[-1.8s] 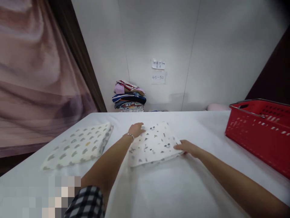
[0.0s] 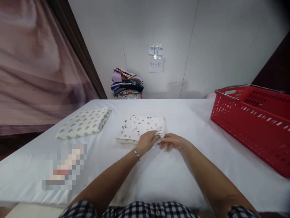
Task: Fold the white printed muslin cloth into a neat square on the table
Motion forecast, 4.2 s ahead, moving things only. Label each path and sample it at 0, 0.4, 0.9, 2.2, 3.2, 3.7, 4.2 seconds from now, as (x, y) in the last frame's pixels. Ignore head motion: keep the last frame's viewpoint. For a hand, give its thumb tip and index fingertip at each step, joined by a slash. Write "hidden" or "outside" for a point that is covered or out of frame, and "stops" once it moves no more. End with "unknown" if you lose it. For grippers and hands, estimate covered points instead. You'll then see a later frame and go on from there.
white printed muslin cloth: (141, 129) (141, 130) (143, 131) (145, 135) stops
left hand: (157, 136)/(159, 134) (159, 138)/(160, 133) (160, 141)/(163, 138) (118, 141)/(114, 137) (121, 144)/(121, 140) (123, 143)/(121, 139) (133, 135)/(129, 128)
right hand: (162, 139)/(159, 141) (162, 136)/(159, 140) (166, 141)/(162, 142) (166, 134)/(169, 133) (160, 147)/(159, 145) (161, 146)/(158, 146) (159, 142)/(165, 148)

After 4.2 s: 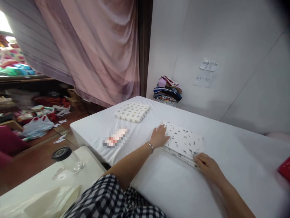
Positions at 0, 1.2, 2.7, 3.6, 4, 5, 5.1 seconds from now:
left hand: (168, 137)/(166, 129) (163, 138)/(163, 132) (162, 133)/(158, 129) (165, 139)/(160, 132) (175, 151)/(176, 147) (173, 151)/(172, 153) (172, 151)/(171, 155)
right hand: (195, 158)/(200, 167) (169, 140)/(172, 135) (199, 149)/(201, 152) (204, 150)/(205, 157) (201, 163)/(199, 158) (201, 167)/(196, 163) (201, 168)/(196, 164)

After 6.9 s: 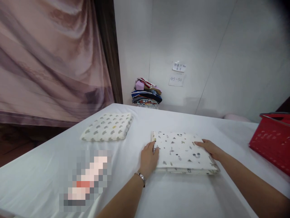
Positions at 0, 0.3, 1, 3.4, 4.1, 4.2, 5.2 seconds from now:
white printed muslin cloth: (181, 152) (183, 149) (183, 149) (186, 148) (184, 150) (184, 151) (184, 153)
left hand: (157, 148)/(156, 142) (160, 152)/(162, 146) (160, 153)/(159, 152) (158, 134)/(153, 131) (156, 136)/(150, 134) (155, 139)/(150, 136) (158, 154)/(157, 153)
right hand: (194, 142)/(194, 142) (195, 140)/(199, 136) (159, 141)/(158, 134) (209, 149)/(213, 147) (214, 150)/(214, 145) (210, 154)/(207, 147) (179, 180)/(172, 174)

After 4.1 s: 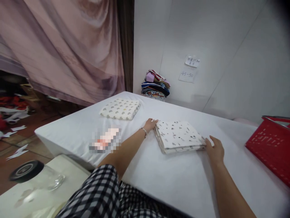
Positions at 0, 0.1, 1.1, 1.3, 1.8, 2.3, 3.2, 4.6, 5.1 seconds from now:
left hand: (158, 121)/(153, 120) (156, 123)/(152, 121) (157, 134)/(156, 134) (153, 128)/(152, 127) (152, 126)/(154, 119) (151, 124)/(155, 121) (167, 137)/(170, 134) (157, 124)/(151, 118) (157, 123)/(150, 120)
right hand: (205, 139)/(207, 136) (200, 139)/(199, 135) (169, 152)/(165, 148) (169, 156)/(164, 147) (171, 152)/(165, 144) (170, 151)/(164, 146) (172, 156)/(167, 147) unknown

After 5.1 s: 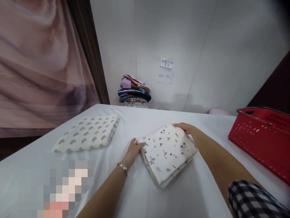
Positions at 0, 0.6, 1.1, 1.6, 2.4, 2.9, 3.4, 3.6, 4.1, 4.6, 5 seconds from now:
white printed muslin cloth: (168, 151) (171, 114) (169, 171) (165, 172) (168, 168) (168, 170) (169, 169) (168, 167) (168, 165) (173, 132) (165, 148)
left hand: (144, 143)/(136, 138) (140, 126)/(137, 106) (130, 207)/(148, 200) (156, 173)/(153, 157) (146, 141)/(140, 141) (150, 138)/(145, 143) (151, 136)/(147, 138) (149, 136)/(146, 138) (150, 136)/(147, 139) (149, 144)/(154, 129) (150, 169)/(152, 159)
right hand: (172, 126)/(172, 129) (198, 119)/(198, 112) (208, 193)/(199, 185) (179, 185)/(173, 166) (185, 144)/(188, 139) (184, 139)/(184, 136) (189, 136)/(188, 131) (187, 136)/(187, 132) (183, 138)/(184, 134) (198, 138)/(197, 124) (194, 165)/(187, 158)

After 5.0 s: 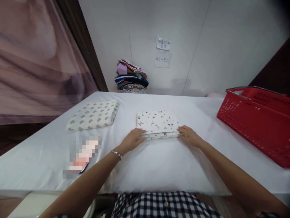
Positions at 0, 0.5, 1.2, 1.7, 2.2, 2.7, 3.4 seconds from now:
left hand: (145, 138)/(147, 132) (147, 133)/(147, 134) (144, 129)/(144, 131) (143, 137)/(144, 138) (145, 138)/(146, 137) (146, 138)/(145, 140) (152, 127)/(148, 121)
right hand: (181, 135)/(176, 131) (176, 130)/(172, 130) (180, 127)/(176, 127) (179, 134)/(176, 133) (179, 134)/(176, 133) (176, 129)/(173, 130) (163, 135)/(162, 128)

